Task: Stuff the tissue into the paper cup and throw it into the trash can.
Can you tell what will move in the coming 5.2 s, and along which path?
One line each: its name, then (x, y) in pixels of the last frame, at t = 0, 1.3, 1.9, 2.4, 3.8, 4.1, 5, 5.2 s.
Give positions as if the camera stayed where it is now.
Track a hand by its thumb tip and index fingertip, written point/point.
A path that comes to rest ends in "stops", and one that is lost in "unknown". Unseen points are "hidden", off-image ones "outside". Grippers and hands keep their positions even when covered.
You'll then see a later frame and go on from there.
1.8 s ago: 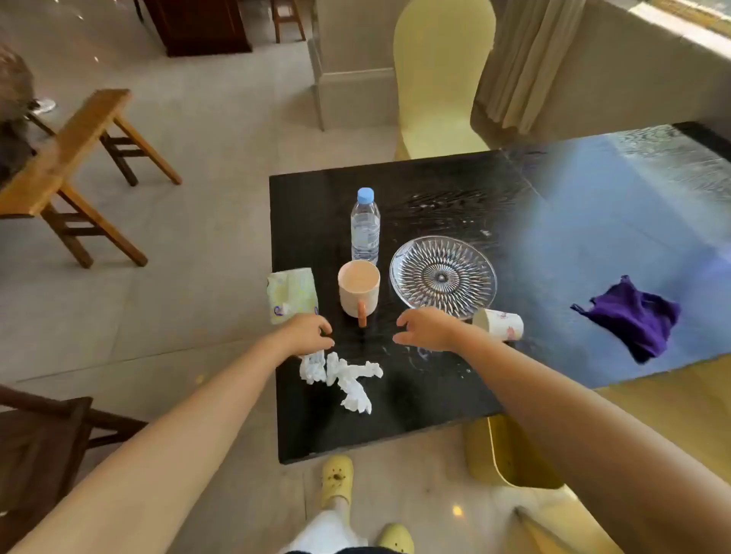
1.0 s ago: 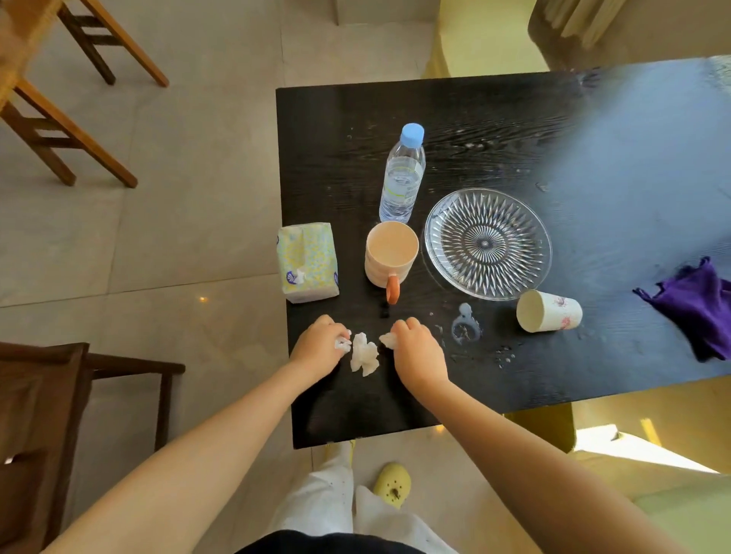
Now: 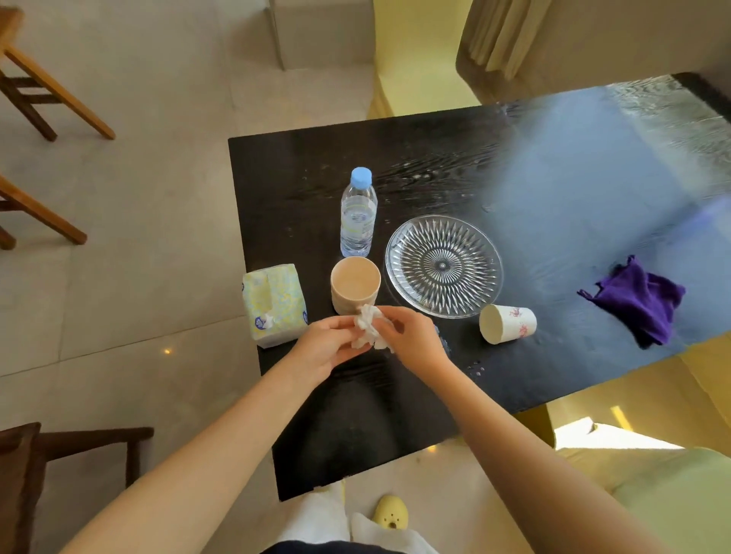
crumpled white tissue: (370, 326) (599, 333) (600, 339) (614, 357) hidden hidden hidden hidden
white paper cup: (507, 323) (508, 329) (542, 339) (550, 349) (516, 430) (487, 431) stops
left hand: (366, 330)/(370, 321) (516, 310)/(516, 311) (567, 326)/(564, 324) (589, 337)/(588, 338) (589, 378)/(586, 354) (588, 377)/(588, 353) (596, 375)/(589, 354) (612, 353)/(593, 342)
right hand: (373, 318)/(366, 310) (593, 335)/(583, 337) (596, 334)/(588, 320) (598, 389)/(585, 355) (539, 432)/(558, 414) (532, 439)/(548, 420) (595, 413)/(593, 406) (635, 376)/(630, 375)

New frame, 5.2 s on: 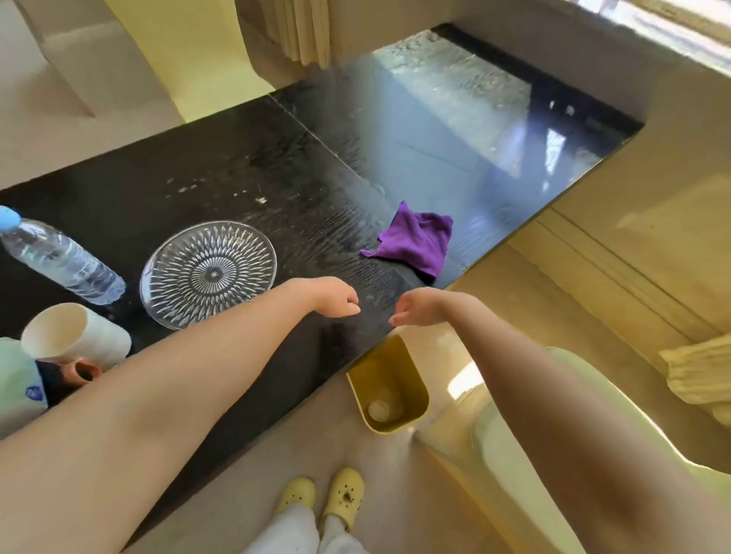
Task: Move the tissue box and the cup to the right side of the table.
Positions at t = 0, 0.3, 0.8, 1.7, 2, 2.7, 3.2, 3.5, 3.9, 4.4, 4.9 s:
green soft tissue pack: (19, 385) (19, 385) (19, 385) (10, 385) (18, 383) (33, 381) (173, 285) (242, 226) (300, 187) (328, 176) (341, 163)
cream mug with orange handle: (77, 339) (77, 339) (77, 339) (101, 334) (108, 330) (122, 300) (224, 230) (292, 184) (355, 154) (378, 138) (377, 137)
left hand: (358, 307)/(354, 301) (316, 269)/(315, 265) (63, 337)/(84, 336) (19, 387)/outside (45, 388)/outside (28, 385)/outside (175, 286)/(149, 286) (245, 225)/(224, 222) (304, 181)/(289, 183) (330, 170)/(319, 173) (359, 158)/(340, 166)
right hand: (389, 320)/(400, 318) (358, 256)/(386, 263) (152, 284)/(180, 274) (71, 373)/(81, 385) (88, 351)/(95, 368) (121, 312)/(131, 330) (240, 240)/(254, 264) (311, 190)/(319, 215) (368, 163)/(368, 181) (389, 146)/(388, 162) (389, 142)/(393, 158)

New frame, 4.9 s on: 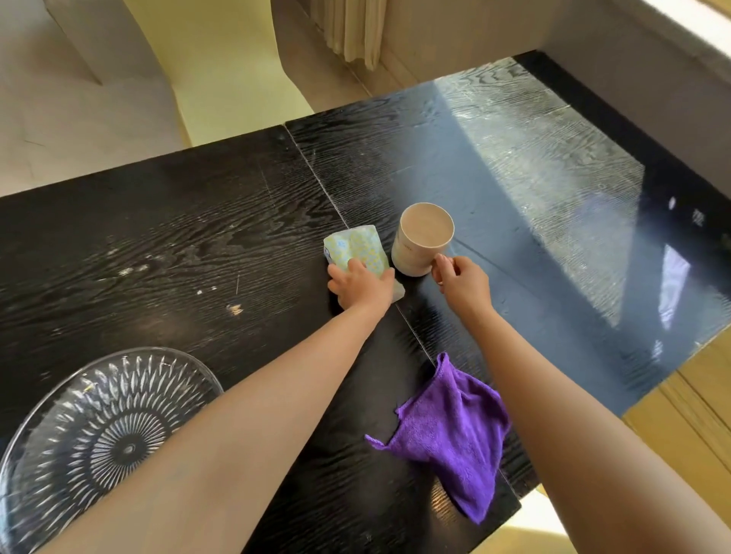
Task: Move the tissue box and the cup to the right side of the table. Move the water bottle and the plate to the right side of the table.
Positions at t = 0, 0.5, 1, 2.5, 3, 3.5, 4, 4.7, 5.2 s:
clear water bottle with blue cap: outside outside outside outside outside (79, 372) (358, 353) (400, 309) (402, 306)
clear patterned glass plate: (120, 448) (120, 448) (120, 448) (169, 432) (189, 405) (357, 366) (518, 389) (521, 341) (508, 331)
left hand: (390, 268)/(360, 268) (373, 290)/(361, 273) (286, 392)/(273, 388) outside outside (107, 397)/(36, 330) (390, 375)/(344, 318) (428, 331)/(388, 281) (450, 410)/(413, 372)
right hand: (440, 254)/(440, 278) (442, 277)/(462, 265) (381, 383)/(390, 357) (229, 419)/(248, 404) (268, 386)/(253, 385) (471, 380)/(472, 378) (640, 445)/(642, 439) (584, 404)/(594, 402) (555, 401)/(557, 392)

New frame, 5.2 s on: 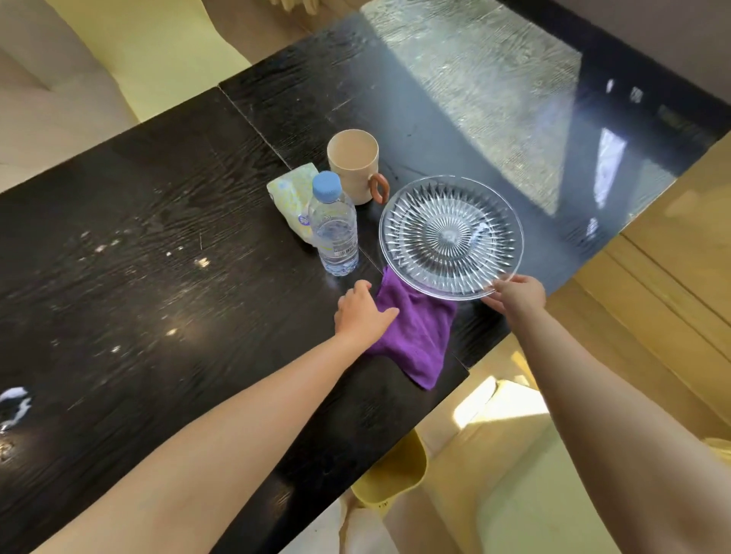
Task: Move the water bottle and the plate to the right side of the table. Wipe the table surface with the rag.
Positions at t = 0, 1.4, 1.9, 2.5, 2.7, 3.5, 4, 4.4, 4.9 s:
purple rag: (413, 329) (264, 352) (47, 509) outside outside outside (67, 507) (58, 520) (54, 462)
left hand: (398, 308)/(366, 286) (226, 362)/(225, 335) outside outside outside outside outside outside outside
right hand: (494, 286)/(498, 280) (292, 310)/(277, 308) (77, 461)/(44, 475) (107, 550)/outside (112, 515)/(119, 502) outside (35, 548)/(10, 516) (14, 551)/(26, 515) (11, 509)/(8, 457)

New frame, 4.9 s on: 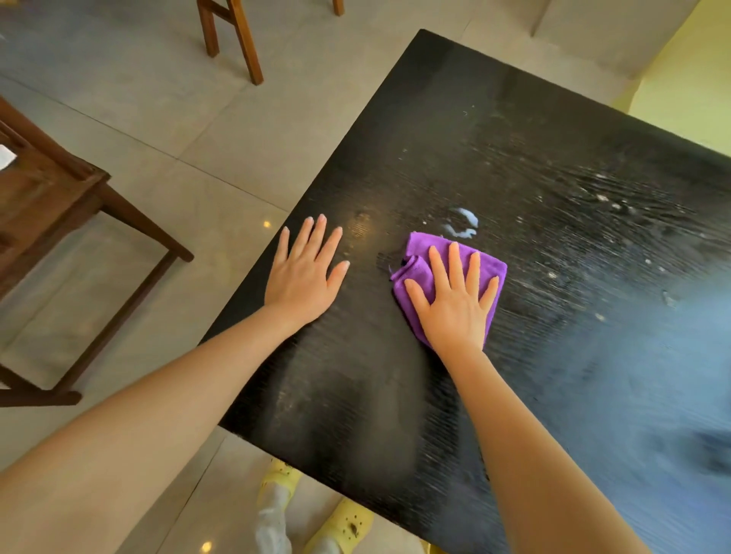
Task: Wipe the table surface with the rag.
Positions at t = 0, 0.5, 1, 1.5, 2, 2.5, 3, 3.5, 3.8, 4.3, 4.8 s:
purple rag: (449, 288) (472, 237) (447, 217) (415, 270) (411, 363) (429, 441) (437, 274) (427, 215) (416, 240) (421, 246) (488, 239)
left hand: (344, 260)/(335, 223) (344, 262)/(333, 227) (344, 263)/(334, 228) (343, 259)/(336, 223) (343, 308)/(334, 268) (343, 325)/(332, 284) (340, 327)/(329, 289) (339, 323)/(327, 288) (344, 309)/(331, 284) (405, 200)/(405, 187) (482, 211)/(489, 200)
right hand: (410, 282)/(433, 249) (450, 223)/(467, 206) (427, 195)/(426, 181) (387, 258)/(383, 237) (380, 354)/(376, 323) (386, 451)/(400, 396) (407, 263)/(417, 234) (400, 199)/(410, 177) (398, 213)/(406, 189) (447, 214)/(454, 199) (528, 237)/(535, 222)

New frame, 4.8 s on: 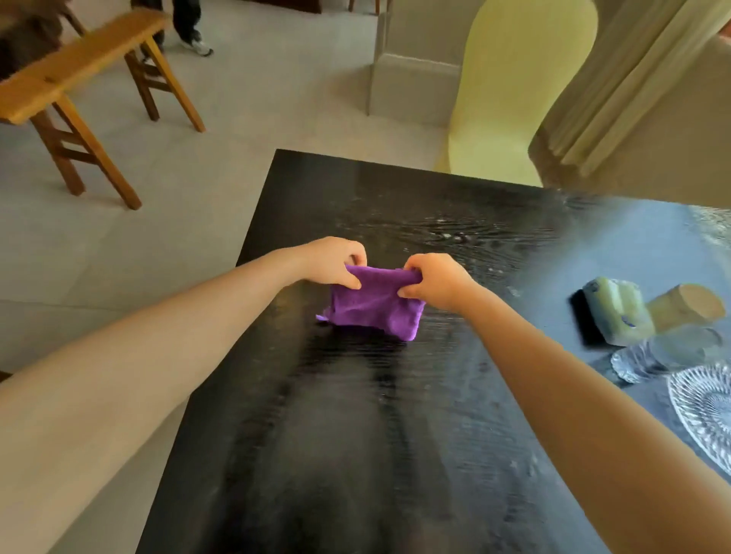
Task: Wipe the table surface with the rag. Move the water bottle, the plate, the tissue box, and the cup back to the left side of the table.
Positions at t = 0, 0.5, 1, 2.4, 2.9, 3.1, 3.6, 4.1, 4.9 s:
clear water bottle with blue cap: (666, 353) (666, 353) (666, 353) (666, 353) (666, 353) (666, 353) (666, 353) (666, 342) (688, 360)
clear patterned glass plate: (710, 411) (710, 411) (710, 411) (710, 411) (710, 411) (710, 411) (710, 411) (711, 419) (718, 435)
purple rag: (376, 302) (642, 320) outside (729, 525) (684, 505) (696, 508) (688, 506) stops
left hand: (363, 284)/(366, 275) (639, 273)/(634, 264) outside (714, 516)/(705, 507) (663, 466)/(649, 458) (682, 479)/(677, 456) (701, 518)/(683, 476) (719, 367)/(678, 310) outside/(712, 338)
right hand: (400, 291)/(402, 278) (719, 317)/outside outside outside outside outside (715, 510)/(714, 484) outside outside

